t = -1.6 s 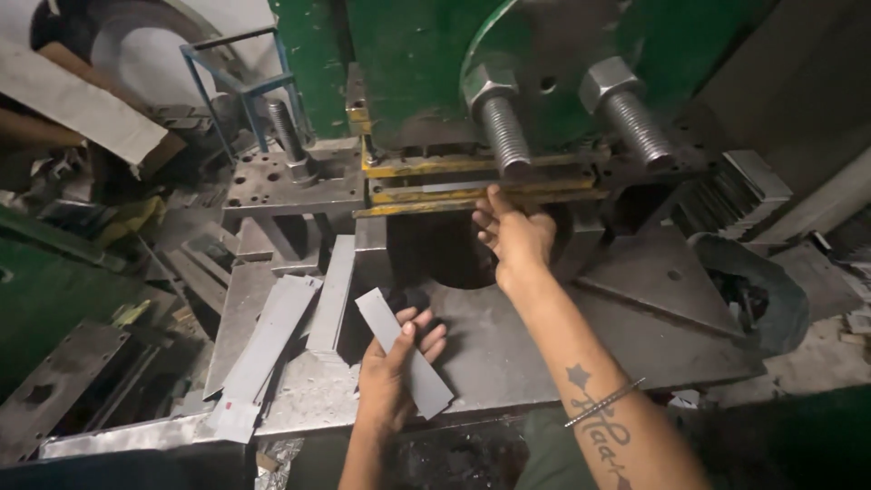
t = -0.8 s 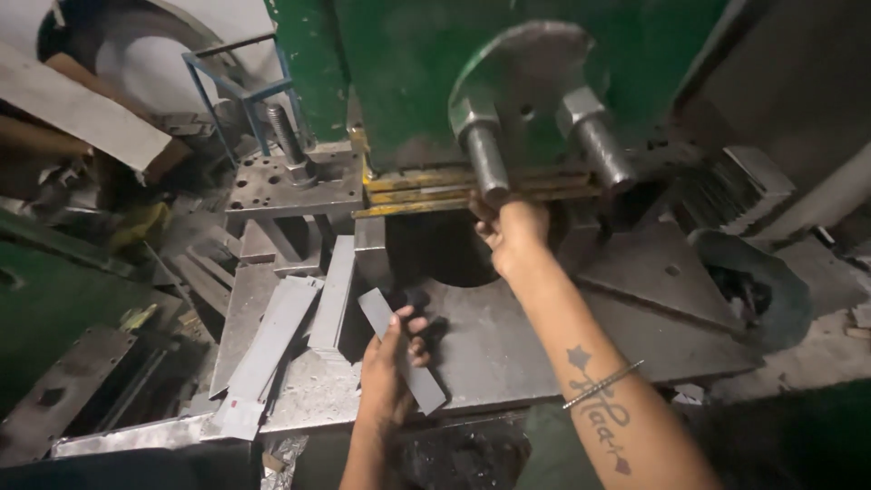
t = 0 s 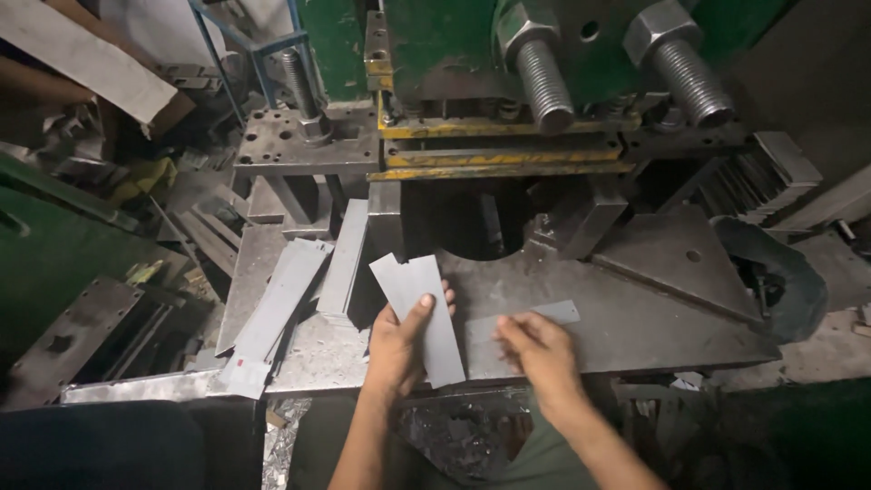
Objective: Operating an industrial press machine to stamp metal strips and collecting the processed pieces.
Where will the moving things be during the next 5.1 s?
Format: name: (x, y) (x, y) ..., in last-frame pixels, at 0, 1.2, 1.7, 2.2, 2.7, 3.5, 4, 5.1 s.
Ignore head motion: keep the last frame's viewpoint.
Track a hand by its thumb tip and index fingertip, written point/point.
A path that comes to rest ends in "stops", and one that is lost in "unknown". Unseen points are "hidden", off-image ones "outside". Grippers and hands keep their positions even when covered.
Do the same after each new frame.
bunch of grey metal strips: (423, 317) (426, 317) (426, 317) (427, 314) (421, 327) (420, 331) (416, 318) (403, 322)
grey metal strip: hidden (493, 153) (484, 154) (491, 153) (310, 225) (273, 296) (273, 296) hidden
grey metal strip: hidden hidden hidden hidden hidden hidden (431, 320) (485, 155)
left hand: (429, 303)/(435, 287) (431, 302)/(432, 292) (433, 302)/(434, 293) (432, 299)/(438, 289) (422, 298)/(415, 302) (428, 306)/(417, 300) (430, 297)/(422, 302) (410, 296)/(409, 279)
right hand: (502, 325)/(499, 328) (508, 166)/(506, 168) (486, 178)/(484, 151) (491, 165)/(494, 153) (320, 217)/(324, 219) (337, 240)/(345, 239) (448, 305)/(448, 300) (504, 157)/(514, 166)

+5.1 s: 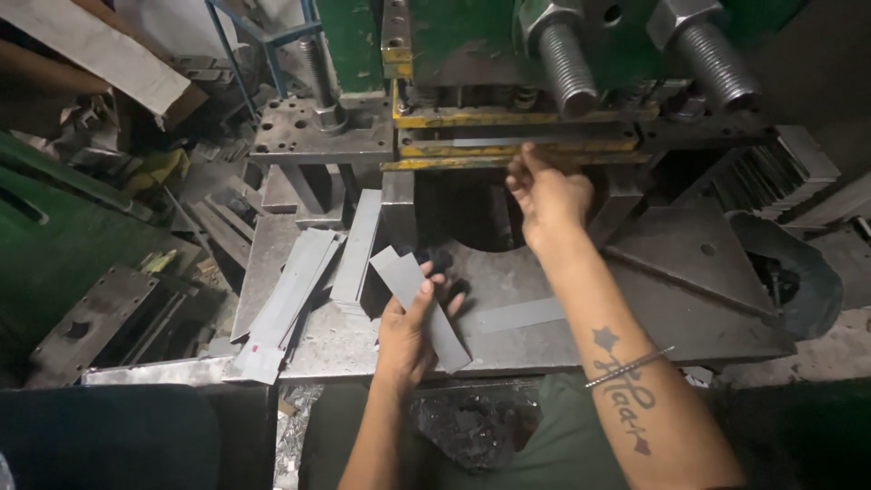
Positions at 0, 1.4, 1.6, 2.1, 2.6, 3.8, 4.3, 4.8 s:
bunch of grey metal strips: (421, 308) (430, 308) (434, 308) (438, 313) stops
grey metal strip: (509, 142) (532, 307) (532, 307) (532, 307) (532, 307) (532, 307) (532, 307) hidden
grey metal strip: hidden hidden (454, 311) (460, 317) (522, 177) hidden (551, 228) (533, 312)
left hand: (428, 282)/(428, 266) (439, 290)/(445, 277) (446, 293)/(445, 284) (451, 296)/(447, 284) (422, 276)/(446, 274) (417, 279)/(442, 274) (412, 277)/(441, 273) (444, 314)/(437, 273)
right hand: (527, 144)/(536, 154) (546, 329)/(543, 335) (538, 332)/(535, 333) (480, 328)/(484, 313) (538, 183)/(545, 187) (532, 154)/(543, 164) (552, 238)/(553, 245) (537, 317)/(537, 322)

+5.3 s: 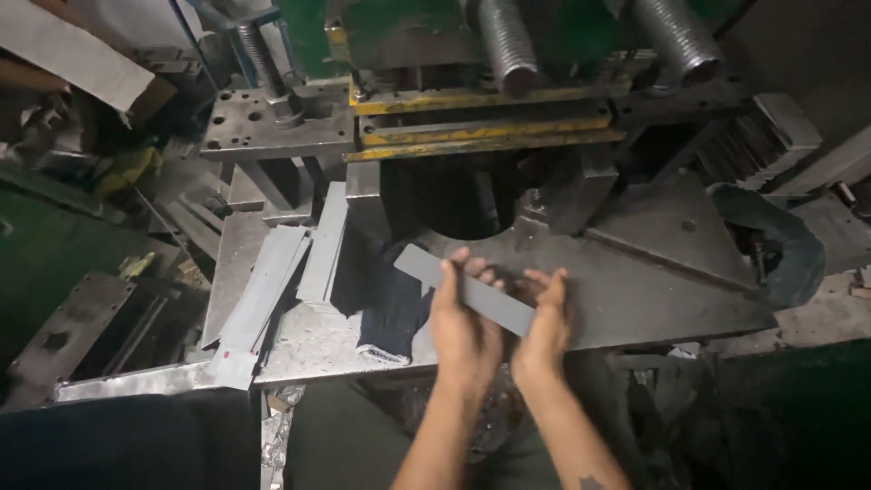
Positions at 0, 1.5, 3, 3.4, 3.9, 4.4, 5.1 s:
bunch of grey metal strips: (467, 291) (416, 282) (413, 279) (411, 277) (410, 283) (410, 288) (413, 290)
grey metal strip: hidden (496, 137) (492, 133) (508, 296) stops
grey metal strip: hidden hidden hidden (421, 273) (439, 285) (493, 151) (484, 128)
left hand: (442, 258)/(464, 247) (425, 261)/(429, 249) (419, 262)/(420, 250) (419, 262)/(421, 260) (449, 276)/(431, 273) (391, 251)/(426, 259) (390, 257)/(426, 261)
right hand: (555, 266)/(517, 265) (508, 150)/(521, 147) (516, 135)/(523, 134) (530, 290)/(529, 302) (454, 297)/(459, 289) (497, 165)/(511, 164) (495, 130)/(507, 143)

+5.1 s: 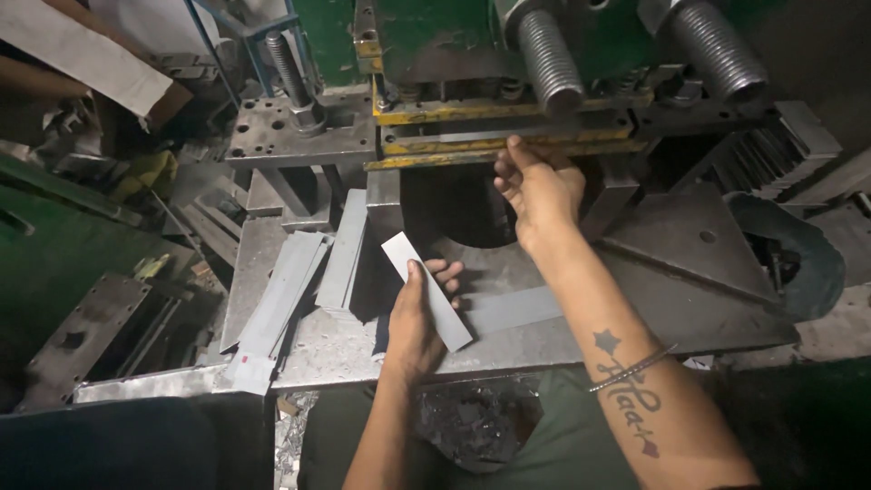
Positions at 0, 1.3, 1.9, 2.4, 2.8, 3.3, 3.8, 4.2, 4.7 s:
grey metal strip: (501, 135) (525, 307) (525, 307) (525, 307) (525, 307) (525, 307) (525, 307) hidden hidden
grey metal strip: hidden hidden (449, 309) (500, 139) (499, 134) (518, 187) (538, 242) (524, 313) hidden
left hand: (406, 259)/(441, 264) (389, 259)/(432, 252) (448, 264)/(483, 269) (398, 258)/(452, 247) (401, 260)/(451, 248) (398, 259)/(448, 247) (384, 257)/(435, 252) (470, 281)/(472, 270) (487, 352)/(505, 303)
right hand: (512, 137)/(523, 149) (536, 301)/(533, 310) (452, 309)/(459, 302) (517, 144)/(519, 143) (513, 138)/(514, 146) (525, 142)/(525, 145) (544, 254)/(545, 257) (542, 327)/(546, 293) (553, 323)/(553, 296)

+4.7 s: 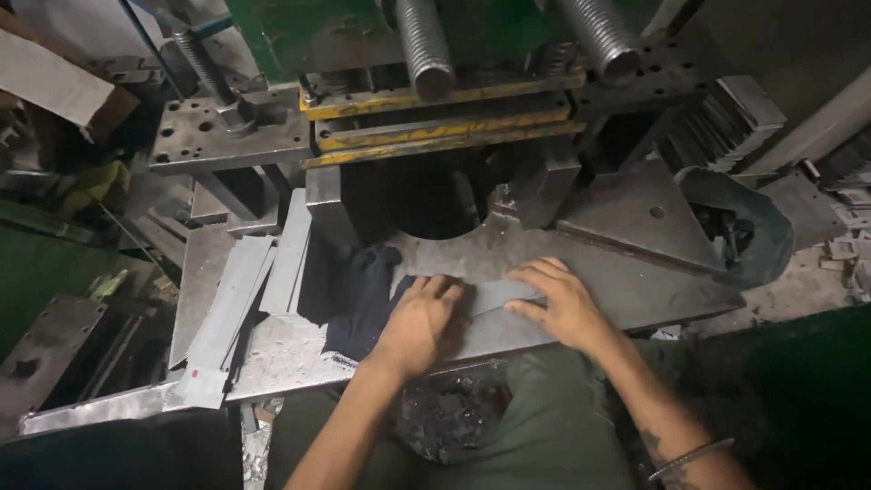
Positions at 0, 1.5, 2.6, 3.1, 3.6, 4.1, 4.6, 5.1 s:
bunch of grey metal strips: hidden hidden hidden hidden (270, 225) (267, 219) (294, 284) (412, 295)
left hand: (447, 338)/(462, 289) (427, 340)/(437, 290) (212, 295)/(181, 276) (228, 237)/(200, 233) (283, 228)/(269, 226) (281, 230)/(259, 222) (269, 288)/(300, 255) (406, 302)/(401, 280)
right hand: (510, 305)/(510, 277) (538, 303)/(523, 270) (520, 289)/(524, 259) (516, 285)/(518, 257) (517, 279)/(520, 254) (519, 277)/(523, 252) (553, 263)/(548, 255) (441, 301)/(439, 293)

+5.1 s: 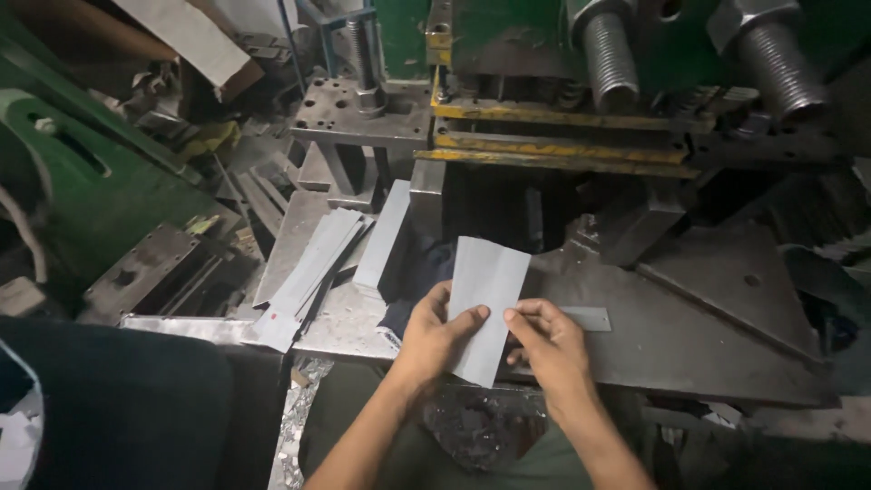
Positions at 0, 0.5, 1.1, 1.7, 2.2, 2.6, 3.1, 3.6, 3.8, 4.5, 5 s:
bunch of grey metal strips: (483, 309) (461, 305) (461, 303) (459, 302) (455, 302) (451, 293) (463, 299) (451, 299) stops
grey metal strip: (495, 317) (581, 162) (560, 143) (562, 141) (559, 242) (557, 316) stops
grey metal strip: hidden hidden hidden hidden hidden hidden hidden (562, 180) (557, 146) (563, 148) hidden
left hand: (479, 313)/(475, 292) (464, 314)/(462, 290) (457, 318)/(462, 287) (454, 318)/(458, 285) (452, 318)/(457, 284) (451, 313)/(454, 279) (473, 315)/(460, 280) (463, 309)/(453, 279) (465, 310)/(455, 278) (458, 305)/(456, 279) (454, 310)/(455, 276)
right hand: (510, 321)/(508, 313) (579, 176)/(593, 178) (567, 158)/(569, 155) (577, 149)/(579, 156) (590, 153)/(575, 152) (574, 310)/(569, 314) (508, 297)/(511, 298) (569, 193)/(582, 198) (574, 162)/(571, 154) (576, 150)/(585, 164) (597, 156)/(588, 154)

